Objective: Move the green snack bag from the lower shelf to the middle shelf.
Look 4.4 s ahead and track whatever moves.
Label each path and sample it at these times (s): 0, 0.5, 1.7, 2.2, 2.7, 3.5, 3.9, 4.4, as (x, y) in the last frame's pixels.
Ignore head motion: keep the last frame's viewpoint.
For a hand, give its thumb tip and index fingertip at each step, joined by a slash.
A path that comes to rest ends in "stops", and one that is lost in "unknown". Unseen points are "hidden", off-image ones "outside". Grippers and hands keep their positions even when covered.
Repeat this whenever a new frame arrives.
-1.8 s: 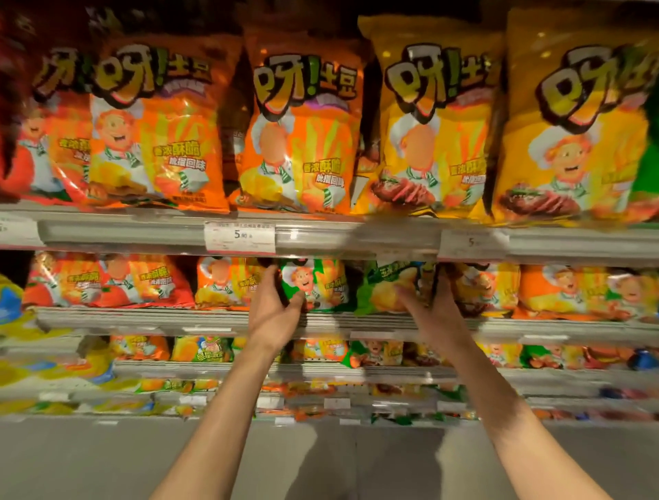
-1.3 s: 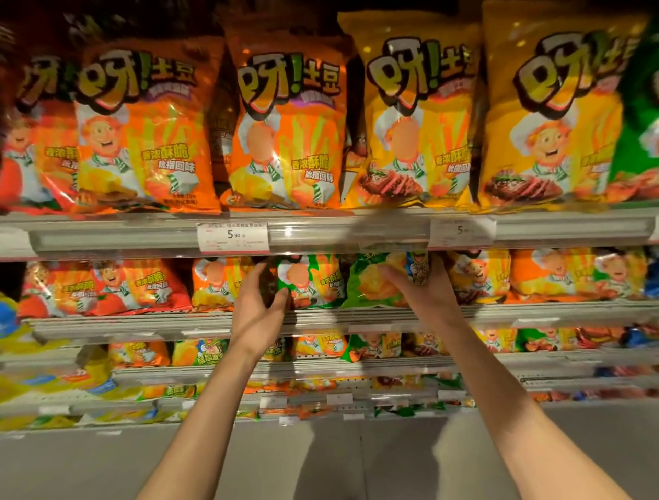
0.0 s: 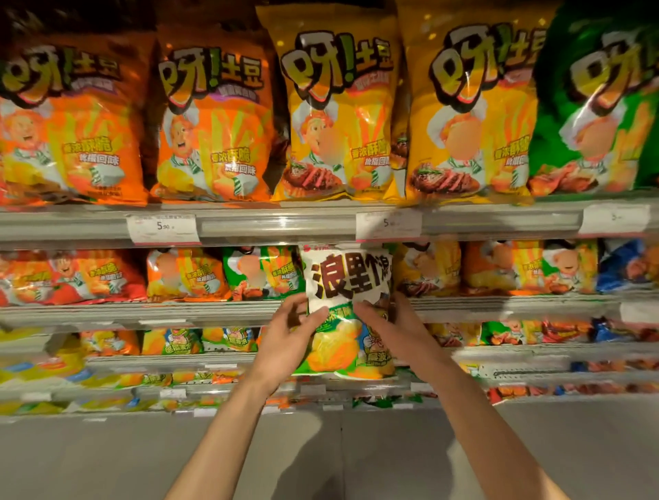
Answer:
green and white corn chip bag: (347, 311) (388, 347) outside outside outside outside outside outside
left hand: (326, 308)/(313, 296) (334, 329)/(335, 329) outside outside outside outside outside outside
right hand: (357, 301)/(367, 287) (388, 354)/(409, 329) outside outside outside outside outside outside

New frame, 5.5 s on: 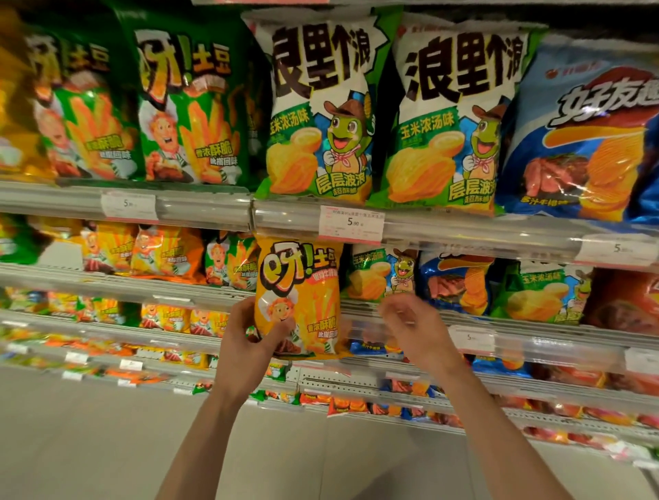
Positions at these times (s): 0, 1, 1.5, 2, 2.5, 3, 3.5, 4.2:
yellow potato stick bag: (299, 297) (64, 321) outside outside (8, 240) (29, 241) (30, 241) (35, 241)
left hand: (291, 324)/(269, 304) outside outside outside outside outside/(9, 229) outside outside
right hand: (378, 310)/(378, 306) (31, 359)/(86, 333) outside/(17, 255) outside (9, 263)/(19, 238) (24, 233)/(57, 225) (19, 224)/(52, 217) (2, 232)/(64, 223)

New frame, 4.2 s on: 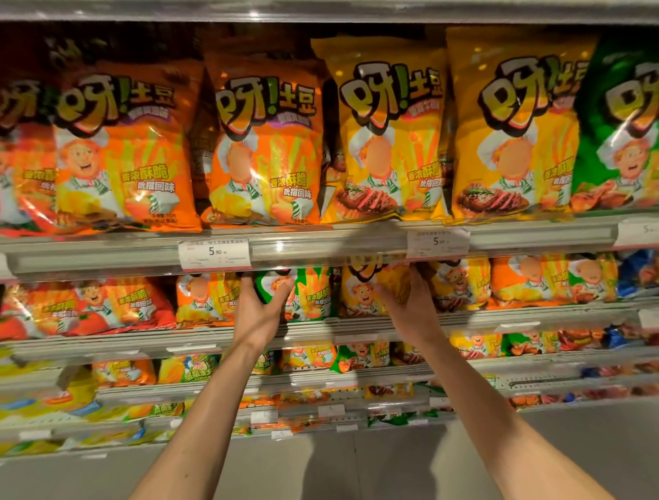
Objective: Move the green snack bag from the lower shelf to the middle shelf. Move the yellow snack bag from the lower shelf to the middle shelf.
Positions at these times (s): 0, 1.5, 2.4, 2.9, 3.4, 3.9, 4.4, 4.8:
green potato stick bag with chef: (295, 294) (384, 356) (552, 322) (510, 317) (481, 308) (478, 307) (469, 309) (520, 286)
orange potato stick bag: (529, 279) (529, 279) (529, 279) (529, 279) (529, 279) (528, 272) (566, 290) (628, 296)
left hand: (293, 279)/(268, 274) (397, 390)/(377, 359) (620, 349)/(549, 322) (564, 345)/(523, 330) (519, 325)/(487, 309) (504, 322)/(488, 310) (496, 325)/(476, 315) (539, 280)/(521, 273)
right hand: (375, 282)/(404, 262) (520, 403)/(519, 398) outside (615, 339)/(615, 334) (569, 278)/(561, 275) (543, 275)/(555, 256) (595, 302)/(586, 290) outside/(643, 290)

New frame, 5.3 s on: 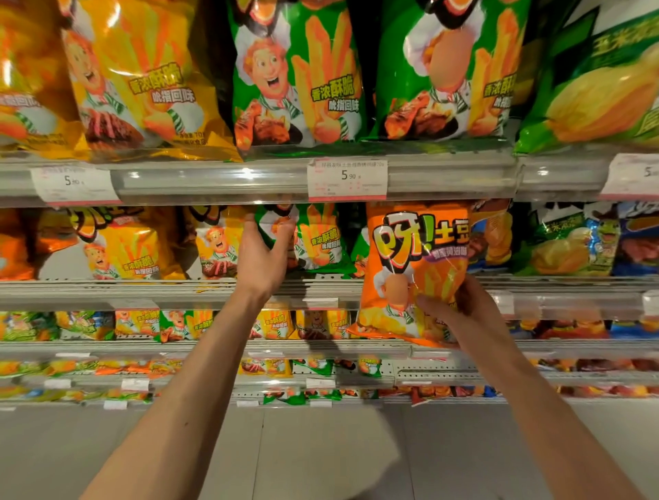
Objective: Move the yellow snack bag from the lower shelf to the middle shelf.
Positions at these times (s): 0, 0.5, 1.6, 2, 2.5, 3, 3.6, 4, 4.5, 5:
orange potato stick bag: (414, 272) (409, 270) (343, 325) (189, 347) (19, 326) (0, 264) (24, 247) (29, 247) stops
left hand: (291, 219)/(272, 213) (295, 230)/(266, 208) (194, 376)/(190, 359) outside outside outside outside outside outside outside
right hand: (418, 298)/(432, 273) (415, 294)/(429, 267) (336, 366)/(354, 328) (161, 388)/(199, 342) outside/(35, 320) outside/(24, 242) (4, 243)/(52, 210) (6, 264)/(41, 228) outside (104, 391)/(106, 387)

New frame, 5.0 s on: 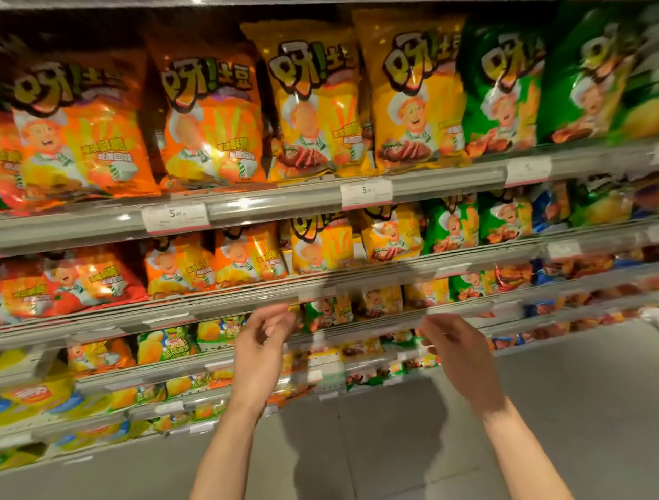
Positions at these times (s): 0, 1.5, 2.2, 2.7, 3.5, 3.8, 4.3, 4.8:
green and white corn chip bag: hidden outside outside outside outside outside outside (653, 215)
left hand: (291, 318)/(292, 309) (591, 211)/(599, 207) (630, 193)/(591, 186) (631, 195)/(589, 183) (620, 199)/(592, 183) outside/(648, 197) outside outside
right hand: (423, 323)/(421, 321) outside outside outside outside outside outside outside

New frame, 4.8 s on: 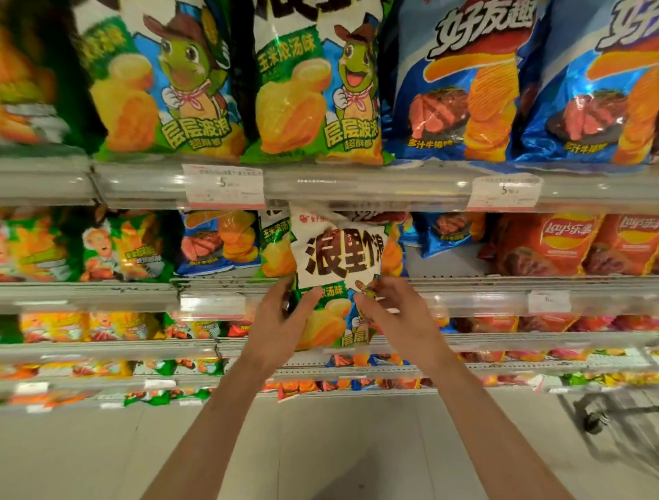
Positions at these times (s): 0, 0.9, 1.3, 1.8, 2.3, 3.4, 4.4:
green and white corn chip bag: (336, 278) (159, 271) (133, 272) (104, 276) (91, 282) (213, 249) (223, 243)
blue steak chip bag: (218, 242) (218, 242) (216, 238) (204, 236) (205, 250) (314, 271) (306, 268)
left hand: (320, 288)/(313, 271) (134, 281)/(128, 277) (104, 276)/(102, 275) (74, 283)/(72, 283) (59, 291)/(61, 288) (178, 217)/(176, 240) (222, 235)/(185, 211)
right hand: (357, 296)/(366, 289) (264, 282)/(268, 269) (223, 241)/(246, 220) (207, 220)/(237, 214) (214, 229)/(238, 221) (324, 262)/(339, 236) (315, 258)/(330, 232)

